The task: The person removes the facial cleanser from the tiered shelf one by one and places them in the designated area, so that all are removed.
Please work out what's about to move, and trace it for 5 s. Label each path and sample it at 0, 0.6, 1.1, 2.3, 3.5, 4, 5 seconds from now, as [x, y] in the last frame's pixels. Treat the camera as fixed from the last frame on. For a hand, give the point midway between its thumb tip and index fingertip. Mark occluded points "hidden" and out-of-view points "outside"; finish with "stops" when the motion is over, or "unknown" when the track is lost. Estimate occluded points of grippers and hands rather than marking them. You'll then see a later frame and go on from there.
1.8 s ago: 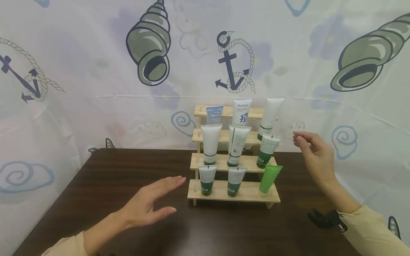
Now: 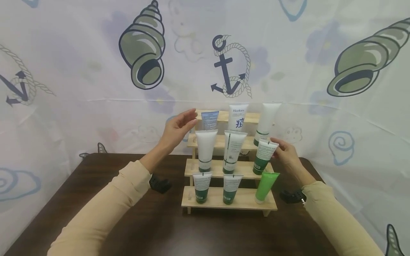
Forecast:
small blue and pink cleanser tube: [209, 127] [210, 127] [210, 127] [165, 150] [153, 177] [153, 180] [154, 183]
left hand: [191, 116] [200, 116] [202, 119] [157, 137] [147, 165] [148, 167] [148, 171]

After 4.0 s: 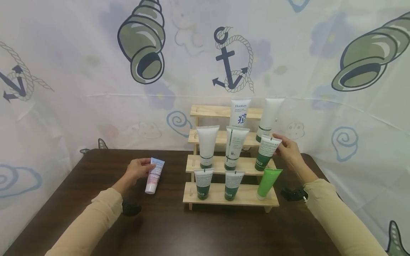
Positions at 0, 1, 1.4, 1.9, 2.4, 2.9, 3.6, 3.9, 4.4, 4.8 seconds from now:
left hand: [149, 163] [149, 167] [148, 168] [145, 167] [148, 141] [170, 114] [207, 99] [221, 101] [230, 104] [231, 105]

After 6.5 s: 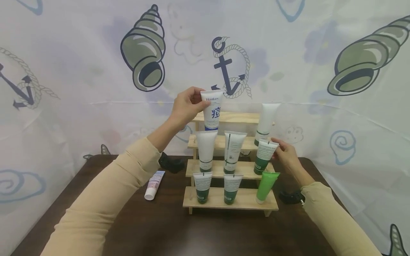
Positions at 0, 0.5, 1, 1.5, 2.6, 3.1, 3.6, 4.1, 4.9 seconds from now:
white cleanser tube with blue lettering: [212, 113] [174, 116] [146, 145] [138, 164] [138, 176] stops
left hand: [202, 99] [166, 100] [140, 125] [132, 146] [134, 159] [134, 162] [135, 163] [134, 164] [129, 164]

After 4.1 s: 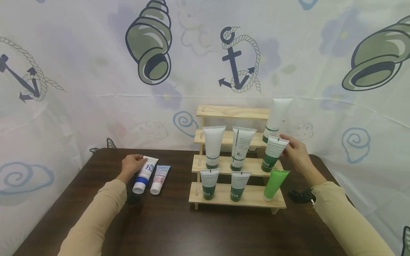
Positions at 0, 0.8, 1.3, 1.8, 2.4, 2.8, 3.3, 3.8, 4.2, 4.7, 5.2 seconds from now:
left hand: [139, 159] [135, 159] [138, 134] [164, 110] [219, 97] [248, 100] [264, 102] [268, 102] stops

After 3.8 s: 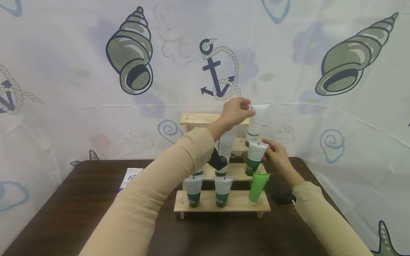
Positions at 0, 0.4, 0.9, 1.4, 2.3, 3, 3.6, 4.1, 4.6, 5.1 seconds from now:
tall white cleanser tube with green cap: [256, 126] [255, 126] [255, 127] [253, 125] [224, 110] [178, 105] [139, 125] [118, 145] [104, 162] [105, 172]
left hand: [247, 108] [249, 109] [250, 110] [247, 108] [214, 94] [164, 88] [124, 105] [104, 124] [94, 140] [96, 152]

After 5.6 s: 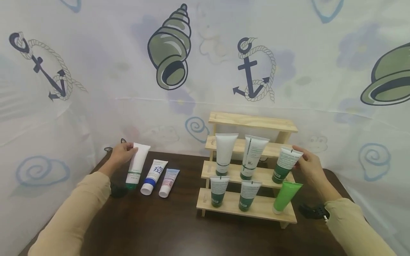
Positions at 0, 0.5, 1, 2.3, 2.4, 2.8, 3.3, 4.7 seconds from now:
tall white cleanser tube with green cap: [136, 166] [139, 167] [140, 169] [140, 172] [140, 172] stops
left hand: [130, 147] [134, 148] [136, 150] [135, 154] [135, 154] [134, 155] [132, 158] [130, 156]

